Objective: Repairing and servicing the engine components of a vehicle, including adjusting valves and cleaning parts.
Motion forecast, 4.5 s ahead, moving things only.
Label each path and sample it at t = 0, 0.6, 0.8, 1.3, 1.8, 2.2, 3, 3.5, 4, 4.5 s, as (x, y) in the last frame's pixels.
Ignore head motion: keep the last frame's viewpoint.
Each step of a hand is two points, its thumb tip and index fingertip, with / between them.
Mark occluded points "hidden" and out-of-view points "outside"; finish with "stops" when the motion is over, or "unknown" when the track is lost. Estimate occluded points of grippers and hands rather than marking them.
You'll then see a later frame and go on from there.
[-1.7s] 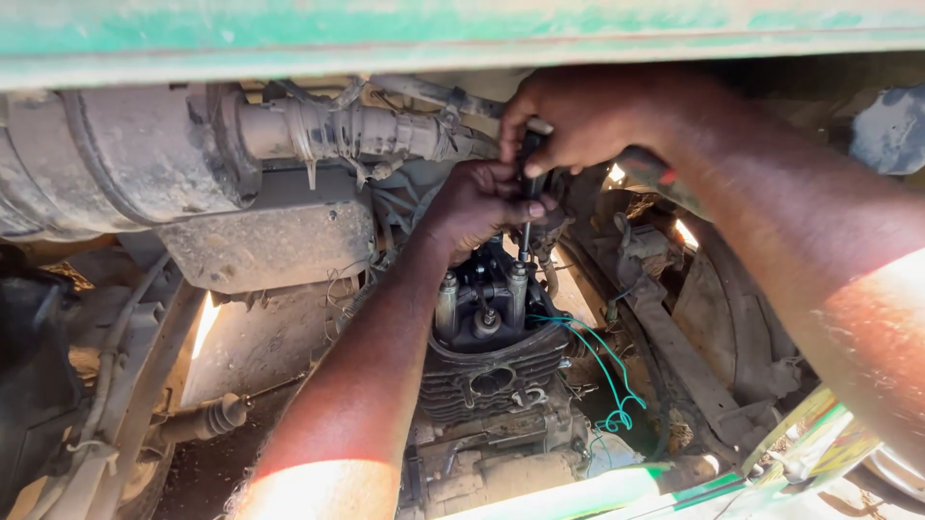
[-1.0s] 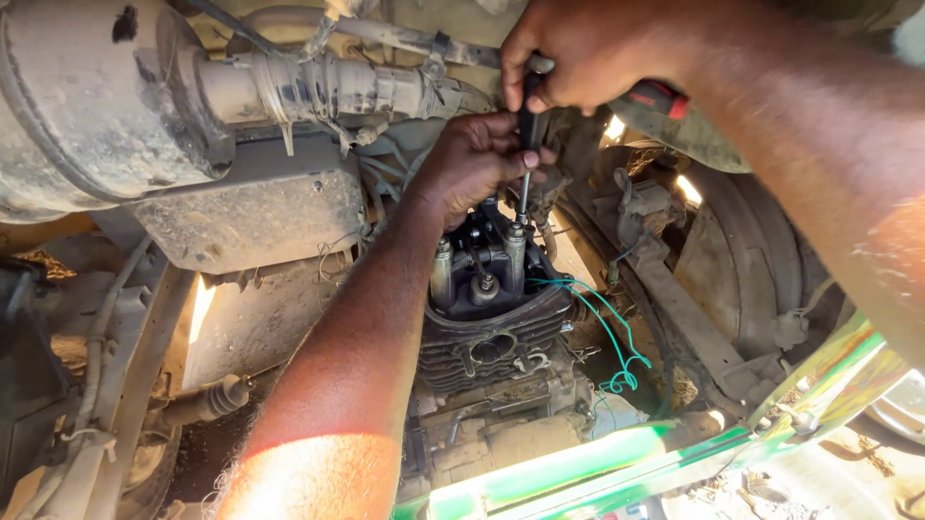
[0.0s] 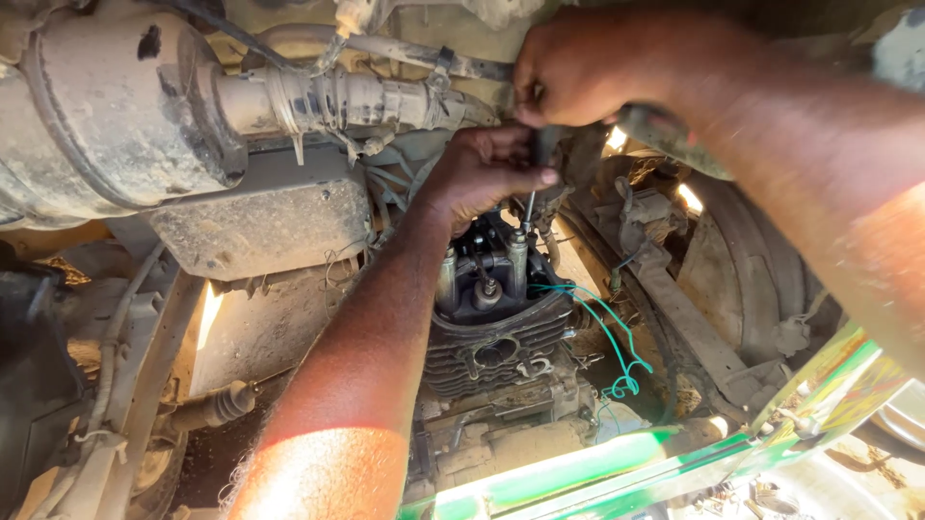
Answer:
ratchet wrench with black-handled socket extension: (543, 144) (541, 128) (544, 139) (532, 139) (537, 122) (543, 131) (526, 141) (535, 138) (534, 135) (528, 125)
right hand: (527, 124)/(527, 115) (533, 126)/(525, 120) (515, 124)/(533, 111) (519, 130)/(518, 116) (509, 149)/(519, 121) (526, 124)/(514, 113) (509, 125)/(516, 109) (523, 139)/(504, 106) (526, 130)/(516, 89) (568, 110)/(594, 115)

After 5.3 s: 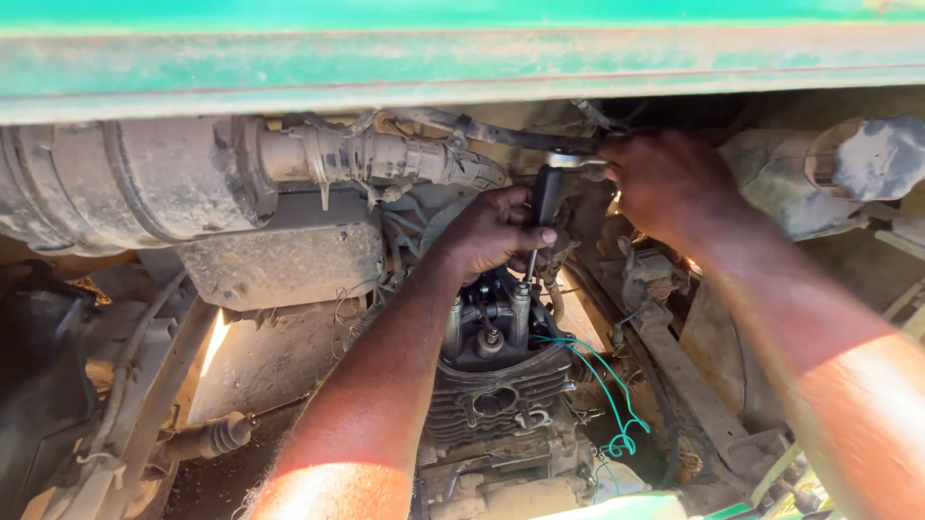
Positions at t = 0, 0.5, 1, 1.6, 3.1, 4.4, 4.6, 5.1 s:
ratchet wrench with black-handled socket extension: (546, 191) (521, 202) (534, 193) (536, 193) (546, 198) (570, 198) stops
left hand: (554, 238)/(553, 206) (547, 237)/(549, 204) (549, 239)/(547, 219) (547, 236)/(548, 213) (552, 240)/(543, 224) (563, 237)/(550, 233) (566, 233)/(554, 231) (554, 257)/(552, 238)
right hand: (619, 188)/(603, 168) (577, 212)/(582, 205) (566, 165)/(565, 159) (569, 171)/(557, 151) (572, 162)/(575, 161) (580, 161)/(589, 148) (585, 163)/(592, 157) (570, 168)/(584, 126)

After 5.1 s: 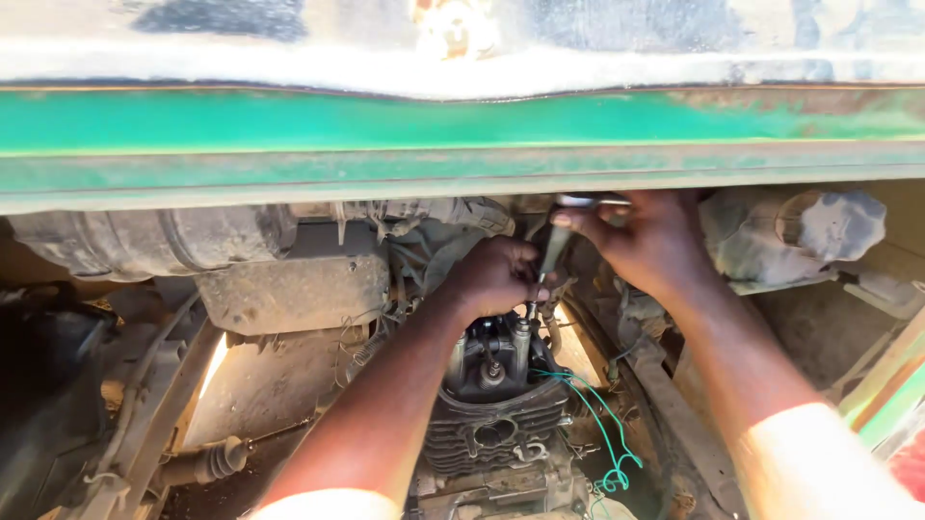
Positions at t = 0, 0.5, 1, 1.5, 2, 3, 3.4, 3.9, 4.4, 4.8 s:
ratchet wrench with black-handled socket extension: (556, 243) (584, 244) (599, 205) (582, 253) (592, 256) (580, 257) (591, 248) (580, 253) (575, 243) (578, 258)
thin green wire: (604, 432) (604, 432) (604, 384) hidden hidden hidden hidden hidden hidden hidden
left hand: (547, 299)/(546, 280) (530, 379)/(533, 362) (552, 313)/(546, 311) (548, 300)/(533, 272) (580, 318)/(583, 292) (588, 302)/(579, 274) (591, 285)/(585, 266) (591, 291)/(589, 270) stops
right hand: (562, 220)/(576, 183) (596, 208)/(605, 193) (625, 148)/(636, 119) (598, 224)/(602, 205) (600, 223)/(602, 197) (559, 244)/(562, 232) (570, 244)/(571, 217) (561, 243)/(574, 239) (561, 266)/(560, 241) (554, 252)/(564, 239)

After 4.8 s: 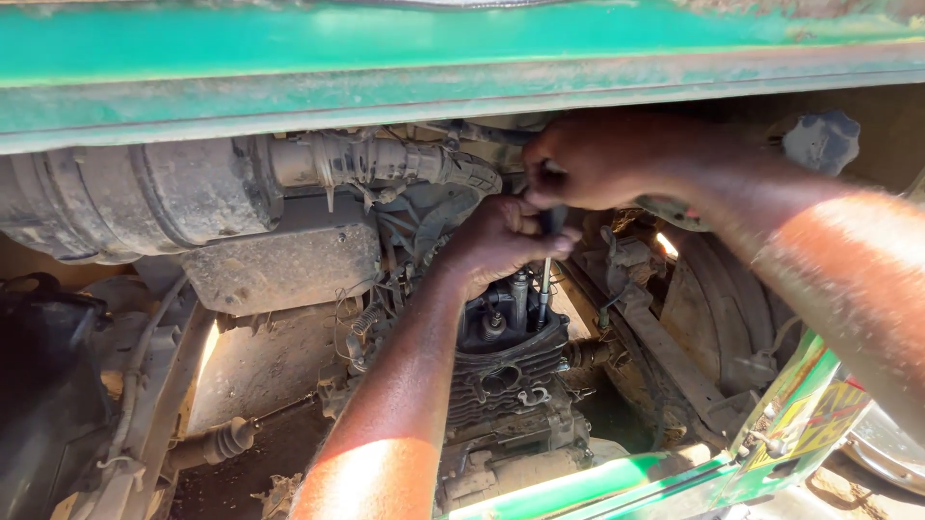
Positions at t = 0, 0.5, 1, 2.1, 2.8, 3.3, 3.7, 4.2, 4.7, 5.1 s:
right hand: (532, 214)/(540, 201) (538, 217)/(533, 200) (522, 201)/(540, 206) (537, 229)/(527, 196) (583, 174)/(555, 166) (577, 193)/(570, 182) (563, 186)/(567, 177) (544, 183)/(540, 176) (557, 178)/(545, 173) (571, 181)/(560, 183)

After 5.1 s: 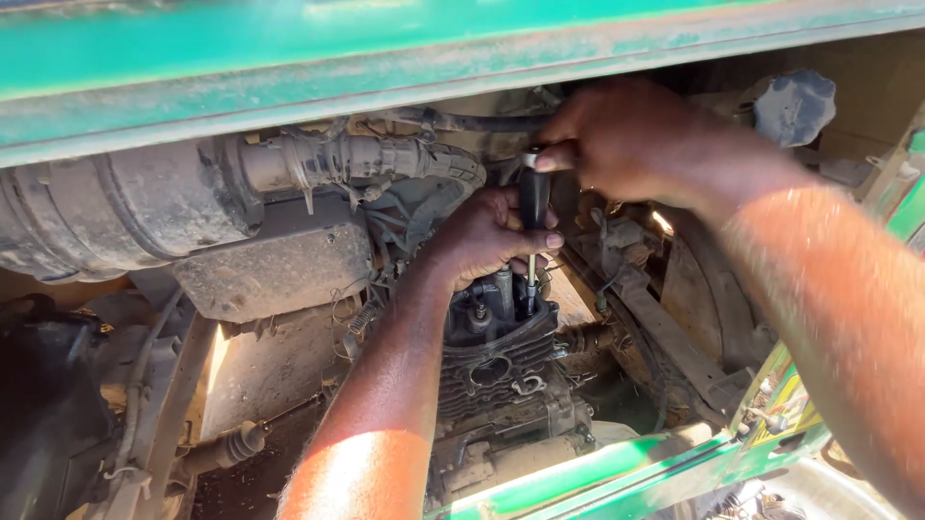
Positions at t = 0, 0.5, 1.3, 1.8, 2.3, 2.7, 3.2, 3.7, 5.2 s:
left hand: (556, 243)/(549, 227) (556, 238)/(549, 222) (558, 235)/(549, 224) (559, 234)/(548, 225) (559, 231)/(546, 225) (555, 235)/(549, 220) (558, 234)/(551, 219) (557, 235)/(543, 195) (568, 207)/(554, 195)
right hand: (549, 166)/(539, 168) (554, 161)/(529, 150) (550, 160)/(526, 160) (543, 163)/(544, 154) (568, 172)/(556, 167) (562, 163)/(546, 160) (542, 161)/(513, 150) (516, 176)/(564, 175) (544, 127)/(550, 157)

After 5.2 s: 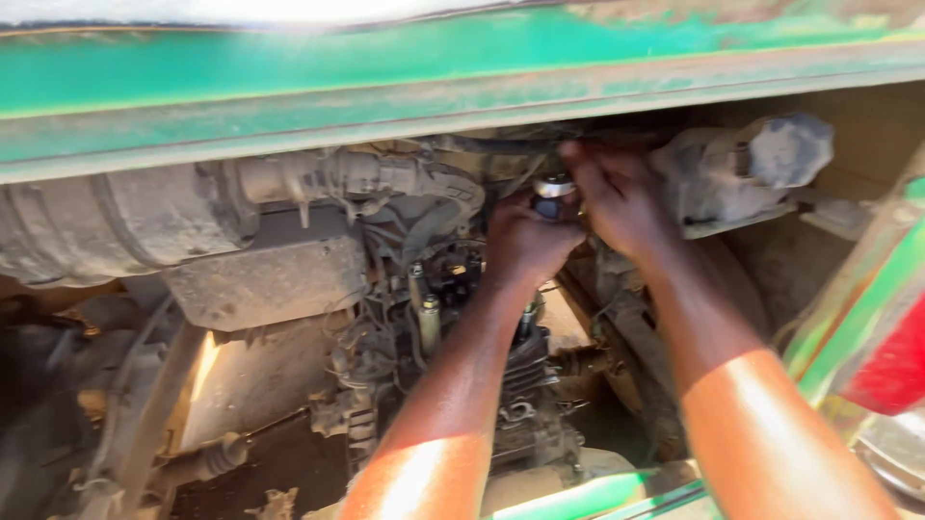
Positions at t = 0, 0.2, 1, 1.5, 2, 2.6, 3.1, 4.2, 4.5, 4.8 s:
ratchet wrench with black-handled socket extension: (551, 201) (547, 198) (536, 200) (541, 199) (541, 197) (537, 197) (542, 201) outside outside outside
left hand: (581, 231)/(568, 218) (574, 227)/(565, 218) (566, 203)/(547, 198) (561, 203)/(548, 195) (564, 193)/(547, 186) (564, 219)/(559, 205) (565, 215)/(564, 193) outside outside (429, 518)/outside
right hand: (565, 153)/(567, 182) (529, 147)/(532, 168) (546, 153)/(564, 187) (568, 165)/(572, 182) (553, 190)/(600, 179) (543, 186)/(542, 187) (540, 199)/(590, 187) unknown

